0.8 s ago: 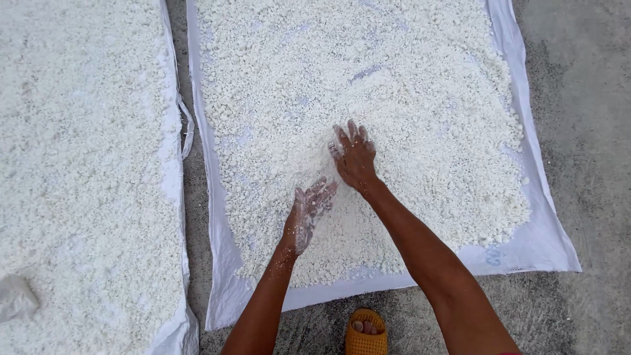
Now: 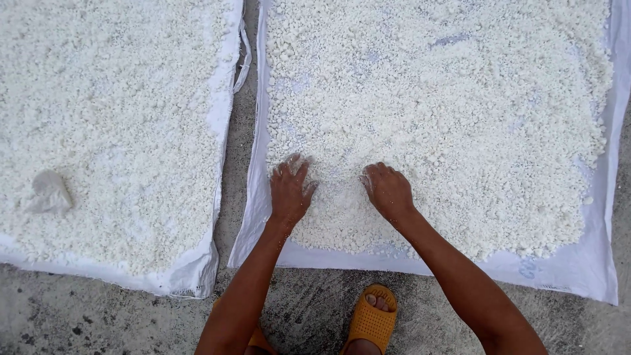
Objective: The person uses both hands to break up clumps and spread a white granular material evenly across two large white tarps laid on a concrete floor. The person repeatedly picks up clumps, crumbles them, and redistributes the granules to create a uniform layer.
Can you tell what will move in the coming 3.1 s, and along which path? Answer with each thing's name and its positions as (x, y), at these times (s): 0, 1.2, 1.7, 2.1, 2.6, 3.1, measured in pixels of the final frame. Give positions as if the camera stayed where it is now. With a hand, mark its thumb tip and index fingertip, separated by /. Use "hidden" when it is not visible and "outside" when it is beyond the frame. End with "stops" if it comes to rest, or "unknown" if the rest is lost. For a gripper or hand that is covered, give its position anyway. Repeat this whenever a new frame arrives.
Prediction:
white granular material: (394, 148) (381, 151) (379, 154) (377, 147) (375, 130) (371, 132)
left hand: (314, 185)/(306, 164) (297, 196)/(296, 190) (283, 186)/(284, 183) (286, 185)/(285, 184) (280, 177)/(279, 173) (284, 175)/(283, 170)
right hand: (366, 179)/(368, 173) (384, 189)/(397, 180) (327, 236)/(320, 216) (308, 229)/(311, 190) (303, 119)/(284, 83) (310, 167)/(310, 163)

